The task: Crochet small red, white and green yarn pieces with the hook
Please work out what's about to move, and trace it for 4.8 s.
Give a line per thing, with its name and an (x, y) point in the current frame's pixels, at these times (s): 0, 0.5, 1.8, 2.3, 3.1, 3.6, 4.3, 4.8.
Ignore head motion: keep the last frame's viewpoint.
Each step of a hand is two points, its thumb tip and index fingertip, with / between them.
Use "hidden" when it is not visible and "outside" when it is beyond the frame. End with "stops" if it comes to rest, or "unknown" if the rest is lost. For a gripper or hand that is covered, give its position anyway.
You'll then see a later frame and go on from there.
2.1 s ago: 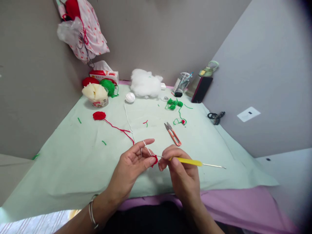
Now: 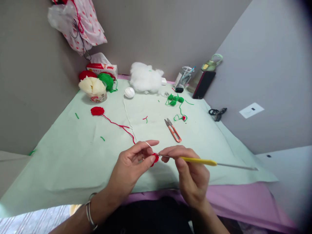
yellow-handled crochet hook: (200, 161) (195, 173) (177, 150) (179, 152) (183, 183) (186, 180) (169, 197) (192, 170)
left hand: (159, 154)/(160, 144) (159, 154)/(156, 139) (146, 149)/(156, 141) (151, 142)/(155, 133) (159, 151)/(155, 134) (157, 150)/(153, 135) (159, 159)/(158, 138) (154, 155)/(153, 134)
right hand: (176, 158)/(167, 156) (172, 162)/(162, 161) (161, 153)/(155, 159) (161, 149)/(154, 154) (161, 160)/(156, 153) (163, 159)/(159, 152) (158, 172)/(152, 166) (168, 162)/(161, 157)

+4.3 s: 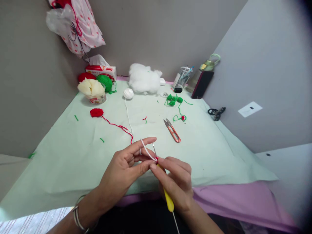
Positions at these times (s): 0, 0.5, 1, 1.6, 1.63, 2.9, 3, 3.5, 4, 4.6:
yellow-handled crochet hook: (168, 197) (190, 170) (184, 160) (184, 153) (181, 155) (185, 163) (183, 152) (189, 156) (190, 158) (186, 177)
small red and white crochet piece: (156, 161) (152, 160) (153, 160) (152, 160) (155, 161) (152, 161) (152, 161) (150, 162) (150, 159) (154, 155)
left hand: (158, 159)/(156, 139) (153, 156)/(151, 135) (153, 156)/(154, 139) (155, 153)/(155, 140) (157, 155)/(155, 141) (159, 164)/(157, 142) (159, 165)/(158, 144) (151, 152)/(153, 143) (151, 151)/(152, 142) (154, 153)/(151, 143)
right hand: (157, 172)/(150, 166) (166, 162)/(159, 157) (164, 155)/(159, 153) (168, 151)/(163, 150) (165, 152)/(161, 151) (165, 159)/(158, 158) (168, 154)/(162, 156) (172, 156)/(165, 158) (171, 156)/(163, 158) (162, 162)/(155, 158)

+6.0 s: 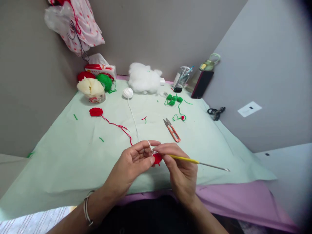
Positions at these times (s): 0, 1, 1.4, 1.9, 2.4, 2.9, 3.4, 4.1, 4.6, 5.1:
yellow-handled crochet hook: (185, 159) (184, 157) (182, 146) (196, 166) (195, 166) (183, 188) (182, 186) (183, 181) (182, 164) (183, 154)
small red and white crochet piece: (157, 159) (155, 158) (154, 156) (152, 156) (151, 156) (151, 158) (152, 155) (152, 157) (156, 158) (155, 158)
left hand: (158, 155)/(159, 142) (159, 157)/(158, 140) (156, 153)/(158, 142) (158, 155)/(156, 140) (158, 154)/(154, 139) (152, 143)/(156, 138) (154, 151)/(151, 138) (155, 151)/(155, 138) (157, 154)/(154, 137) (158, 155)/(156, 139)
right hand: (166, 154)/(159, 155) (165, 152)/(160, 151) (172, 145)/(166, 148) (171, 160)/(164, 158) (171, 160)/(163, 159) (159, 167)/(151, 162) (160, 163)/(152, 159) (163, 162)/(154, 157) (160, 157)/(153, 153) (165, 149)/(159, 149)

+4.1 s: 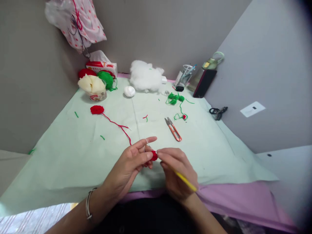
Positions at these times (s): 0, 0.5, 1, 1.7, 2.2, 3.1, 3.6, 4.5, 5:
yellow-handled crochet hook: (185, 181) (184, 164) (185, 154) (193, 177) (197, 159) (184, 152) (173, 129) (157, 105) (170, 128)
small red and white crochet piece: (154, 156) (157, 157) (156, 157) (154, 157) (151, 154) (153, 155) (143, 133) (135, 111) (142, 135)
left hand: (156, 150)/(157, 137) (158, 153)/(156, 136) (159, 154)/(157, 138) (157, 152)/(155, 140) (154, 147)/(155, 136) (158, 156)/(151, 134) (144, 124)/(143, 116) (135, 104)/(137, 100) (144, 130)/(145, 119)
right hand: (164, 161)/(156, 156) (162, 156)/(154, 152) (166, 148)/(160, 148) (169, 163)/(159, 159) (172, 153)/(164, 151) (163, 146)/(157, 146) (157, 127)/(150, 125) (139, 105)/(136, 102) (157, 127)/(150, 126)

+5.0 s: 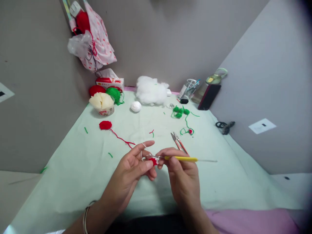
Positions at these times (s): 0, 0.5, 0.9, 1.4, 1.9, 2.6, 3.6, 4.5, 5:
yellow-handled crochet hook: (183, 159) (212, 190) (204, 228) (202, 186) (202, 175) (202, 174) (200, 206) (212, 201) (204, 183)
small red and white crochet piece: (153, 162) (159, 177) (159, 177) (165, 177) (160, 173) (164, 181) (165, 179) (160, 177) (162, 178)
left hand: (156, 158)/(155, 142) (161, 171)/(158, 151) (164, 175)/(156, 152) (168, 174)/(164, 155) (163, 167)/(163, 155) (167, 177)/(165, 159) (170, 180)/(160, 154) (166, 176)/(162, 158) (167, 174)/(165, 159)
right hand: (170, 156)/(162, 155) (188, 179)/(173, 176) (170, 192)/(163, 186) (181, 175)/(173, 175) (186, 168)/(178, 169) (189, 173)/(178, 176) (171, 183)/(166, 178) (186, 186)/(177, 181) (185, 177)/(176, 176)

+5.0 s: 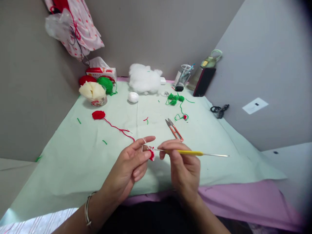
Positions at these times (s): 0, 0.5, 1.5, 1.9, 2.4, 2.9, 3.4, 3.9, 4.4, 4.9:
yellow-handled crochet hook: (189, 153) (196, 152) (167, 144) (162, 141) (148, 127) (147, 128) (149, 130) (150, 129) (154, 134) (160, 140)
small red and white crochet piece: (152, 155) (150, 150) (150, 151) (145, 146) (137, 140) (137, 143) (138, 144) (139, 144) (141, 148) (140, 148)
orange thread snips: (174, 130) (174, 130) (174, 130) (174, 130) (173, 128) (153, 152) (153, 149) (154, 150) (152, 149) (182, 129)
left hand: (155, 149)/(155, 138) (155, 147)/(156, 139) (151, 142)/(148, 144) (148, 136)/(142, 141) (142, 135)/(134, 140) (143, 136)/(137, 139) (142, 136)/(137, 140) (144, 137)/(139, 140) (146, 141)/(141, 142) (142, 138)/(138, 143)
right hand: (173, 151)/(163, 150) (174, 149)/(167, 147) (149, 149)/(149, 158) (156, 144)/(156, 153) (178, 131)/(173, 135) (157, 152)/(148, 157) (154, 149)/(147, 156) (156, 150)/(150, 159) (153, 150)/(148, 156) (173, 138)/(177, 125)

